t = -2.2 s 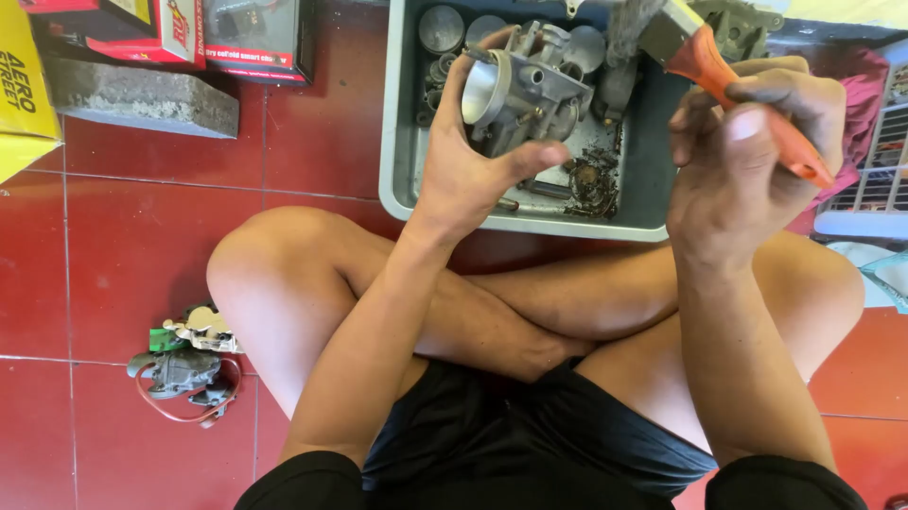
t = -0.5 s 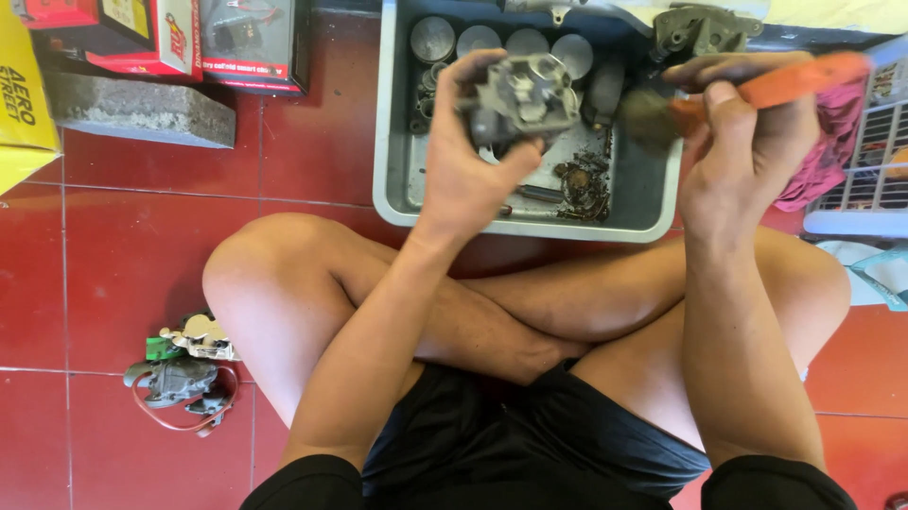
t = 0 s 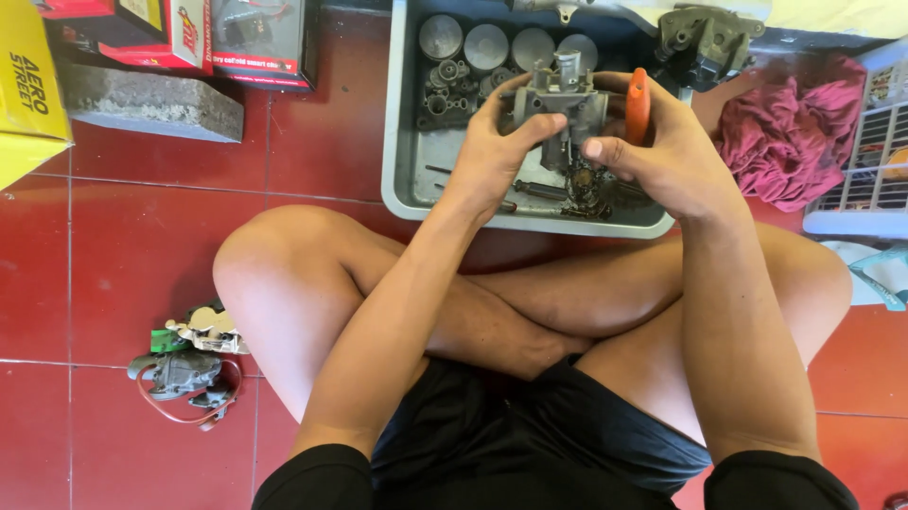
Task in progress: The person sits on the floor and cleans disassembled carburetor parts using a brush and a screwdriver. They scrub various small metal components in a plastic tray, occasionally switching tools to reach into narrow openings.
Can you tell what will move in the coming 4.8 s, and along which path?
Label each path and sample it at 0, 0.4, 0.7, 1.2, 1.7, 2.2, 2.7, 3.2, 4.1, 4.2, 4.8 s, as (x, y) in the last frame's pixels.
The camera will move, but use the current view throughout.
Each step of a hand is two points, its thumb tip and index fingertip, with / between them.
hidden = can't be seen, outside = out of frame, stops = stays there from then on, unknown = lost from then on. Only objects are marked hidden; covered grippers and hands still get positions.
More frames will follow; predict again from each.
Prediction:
paintbrush with orange handle: (638, 111) (651, 119) (617, 113) (753, 105) (787, 93) (665, 115) (600, 107) (608, 122) (608, 112) (612, 121) (595, 130)
dark gray carburetor body: hidden (617, 137) (606, 123) (665, 117) (703, 105) (647, 124) (588, 120) (601, 130) (597, 122) (602, 124) (607, 107)
left hand: (559, 118)/(540, 78) (595, 175)/(561, 142) (581, 194)/(547, 198) (592, 177)/(595, 173) (595, 176)/(601, 179) (597, 177)/(597, 183) (599, 144)/(603, 161) (599, 145)/(600, 123) (597, 149)/(585, 148) (596, 143)/(583, 141) (600, 140)/(584, 129)
right hand: (580, 141)/(586, 85) (617, 146)/(668, 139) (593, 141)/(638, 129) (672, 122)/(707, 109) (704, 106)/(751, 100) (633, 146)/(692, 127) (597, 120)/(641, 97) (610, 147)/(639, 132) (604, 122)/(631, 136) (607, 132)/(634, 143) (610, 154)/(606, 134)

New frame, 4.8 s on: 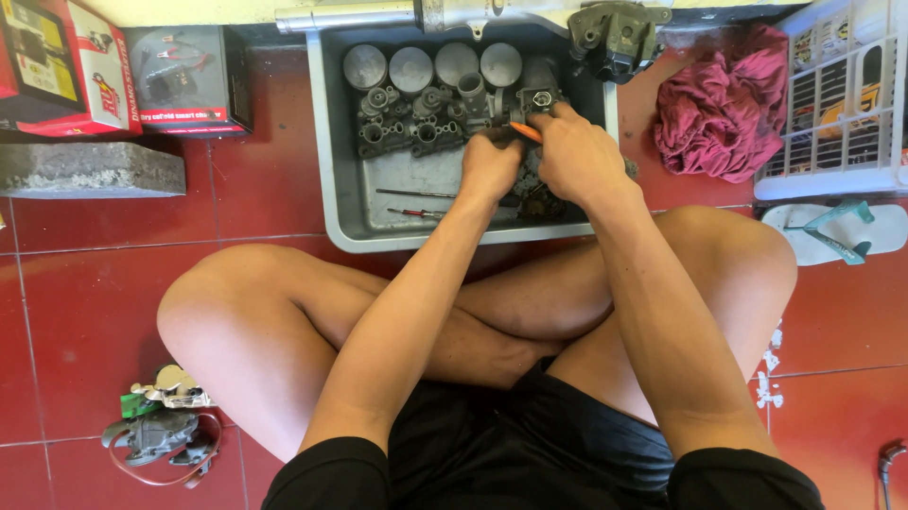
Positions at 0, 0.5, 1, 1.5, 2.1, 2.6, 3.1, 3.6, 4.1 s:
paintbrush with orange handle: (528, 132) (540, 128) (517, 140) (520, 136) (583, 90) (495, 129) (163, 382) (151, 368) (88, 407)
small metal valve with orange cap: (193, 453) (193, 453) (193, 453) (193, 453) (193, 453) (193, 453) (191, 459) (188, 465) outside
left hand: (533, 141)/(519, 132) (534, 147)/(528, 152) (516, 136)/(513, 137) (502, 137)/(504, 125) (506, 138)/(509, 127) (205, 172)/(200, 149) (159, 455)/(88, 469) (219, 463)/(183, 461) outside
right hand: (546, 153)/(540, 134) (559, 150)/(563, 126) (543, 151)/(524, 118) (558, 154)/(524, 98) (577, 93)/(566, 79) (469, 134)/(510, 149) (104, 389)/(107, 379) (173, 401)/(159, 362) (99, 434)/(77, 406)

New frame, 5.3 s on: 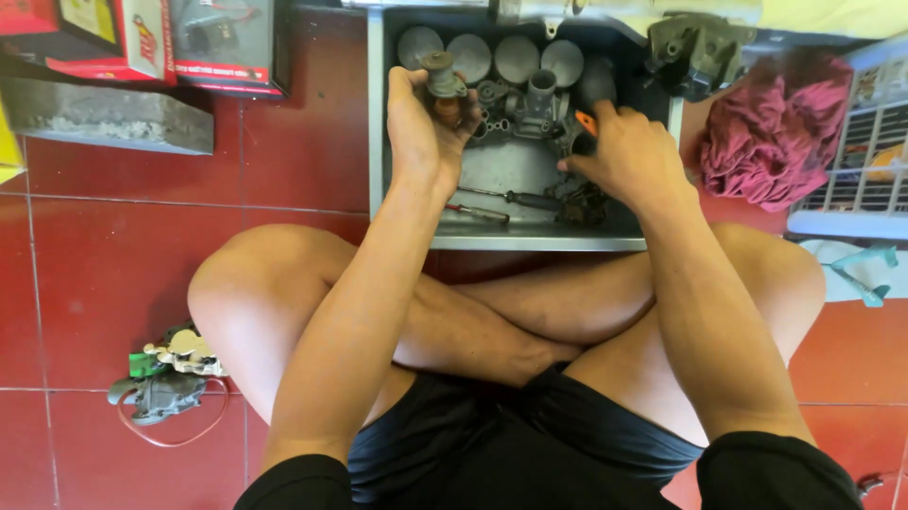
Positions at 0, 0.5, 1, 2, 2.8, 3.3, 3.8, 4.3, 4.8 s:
paintbrush with orange handle: (587, 123) (640, 104) (481, 149) (503, 123) (604, 98) (576, 147) (544, 137) (539, 126) (627, 74)
dark gray carburetor body: (575, 139) (545, 93) (477, 168) (413, 170) stops
small metal valve with orange cap: (444, 85) (433, 83) (446, 106) (427, 81) (493, 128) (494, 125) (488, 108) (482, 86) (480, 88)
left hand: (422, 76)/(451, 73) (468, 57)/(472, 81) (467, 109)/(446, 99) (393, 57)/(428, 37) (476, 86)/(504, 113) (479, 88)/(503, 105) (467, 71)/(489, 77) (455, 70)/(477, 74) (451, 72)/(486, 70)
right hand: (563, 168)/(601, 125) (565, 117)/(592, 86) (462, 200)/(461, 138) (475, 139)/(485, 130) (603, 114)/(618, 107) (585, 142)/(582, 135) (534, 146)/(538, 129) (530, 142)/(539, 122) (641, 70)/(641, 69)

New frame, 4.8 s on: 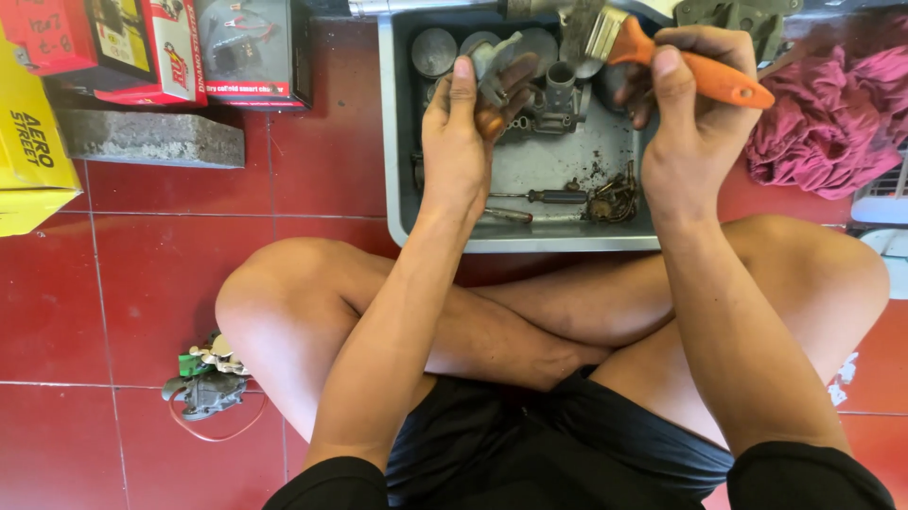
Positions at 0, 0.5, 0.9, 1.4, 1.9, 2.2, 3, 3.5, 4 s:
paintbrush with orange handle: (653, 54) (585, 100) (543, 116) (541, 136) (614, 79) (625, 67) (593, 111) (612, 101) (594, 145)
small metal valve with orange cap: (495, 78) (503, 81) (488, 81) (501, 80) (537, 79) (535, 71) (522, 91) stops
left hand: (462, 64)/(500, 58) (474, 67)/(502, 67) (451, 70)/(485, 69) (481, 65)/(502, 80) (529, 82)/(524, 75) (530, 86)/(522, 61) (541, 112)/(524, 70) (546, 101)/(524, 66) (547, 94)/(525, 63)
right hand: (669, 48)/(669, 46) (589, 106)/(587, 91) (558, 148)/(527, 144) (498, 212)/(524, 188) (628, 100)/(617, 110) (647, 76)/(641, 99) (584, 151)/(591, 163) (609, 141)/(610, 152) (593, 181)/(599, 198)

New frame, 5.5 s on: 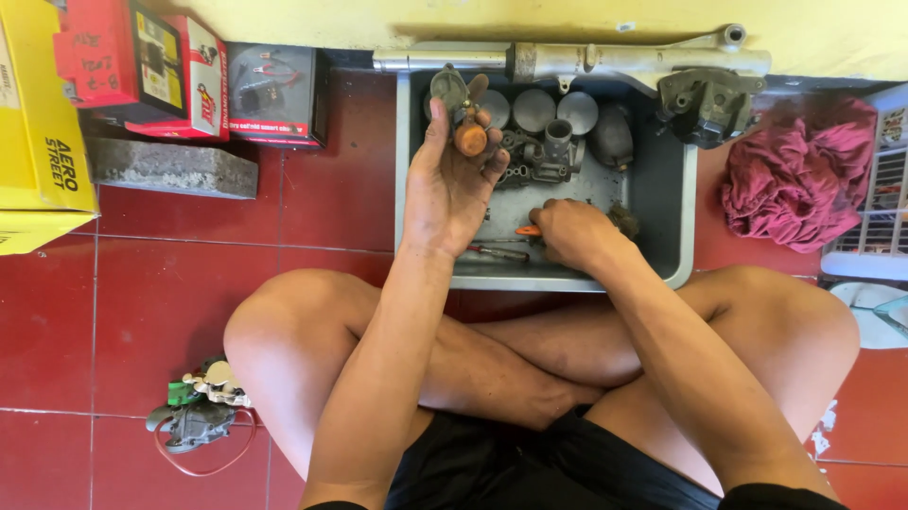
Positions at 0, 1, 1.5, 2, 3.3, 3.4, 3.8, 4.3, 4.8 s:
paintbrush with orange handle: (536, 229) (743, 170) (652, 206) (652, 229) (628, 244) (628, 244) (632, 241) (625, 253) (597, 273)
small metal valve with orange cap: (460, 108) (489, 122) (471, 149) (457, 146) (436, 159) (436, 160) (434, 161) (429, 158) (432, 154)
long screwdriver with black handle: (525, 239) (714, 145) (591, 166) (574, 197) (563, 237) (563, 237) (563, 235) (552, 234) (540, 231)
left hand: (428, 104)/(472, 115) (478, 113)/(468, 81) (430, 109)/(455, 117) (434, 98)/(469, 93) (434, 124)/(455, 140) (434, 126)/(455, 143) (429, 128)/(454, 146) (445, 124)/(461, 151) (449, 125)/(456, 161)
right hand: (555, 246)/(540, 226) (715, 182)/(707, 153) (603, 194)/(590, 170) (597, 222)/(579, 196) (586, 242)/(553, 243) (587, 243)/(553, 244) (587, 243)/(550, 246) (573, 250)/(543, 240) (566, 261)/(549, 232)

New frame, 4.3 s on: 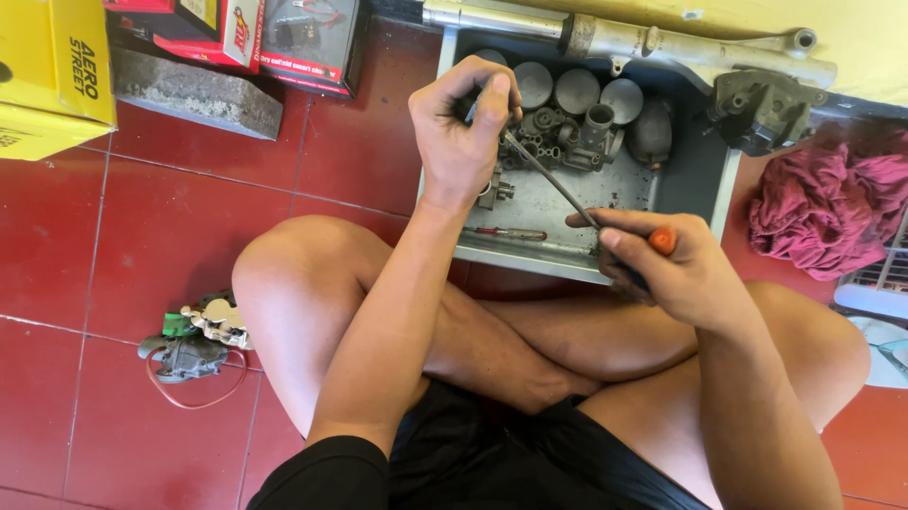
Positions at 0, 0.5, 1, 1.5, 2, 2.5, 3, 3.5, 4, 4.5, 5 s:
paintbrush with orange handle: (660, 244) (624, 262) (655, 247) (610, 252) (598, 250) (620, 247) (658, 232) (560, 166) (540, 183) (557, 183) (594, 193)
small metal valve with orange cap: (480, 111) (482, 108) (480, 111) (473, 102) (488, 98) (496, 104) (494, 103) (495, 108) (462, 98) (471, 83) (469, 107)
long screwdriver with black handle: (585, 215) (571, 211) (590, 220) (560, 208) (565, 201) (581, 194) (596, 215) (550, 186) (520, 183) (541, 193) (569, 222)
left hand: (505, 75)/(513, 110) (506, 79)/(504, 120) (512, 81)/(512, 109) (494, 76)/(483, 113) (509, 77)/(475, 118) (507, 61)/(506, 119) (485, 47)/(510, 90) (492, 61)/(510, 105) (441, 49)/(480, 92) (455, 50)/(471, 51) (453, 61)/(481, 101)
right hand: (607, 233)/(575, 219) (593, 245)/(581, 213) (618, 238)/(566, 216) (575, 234)/(562, 214) (591, 235)/(577, 207) (597, 201)/(591, 190) (617, 212)/(613, 213) (543, 213)/(549, 169) (565, 200)/(553, 186) (567, 209)/(579, 197) (589, 232)/(554, 224)

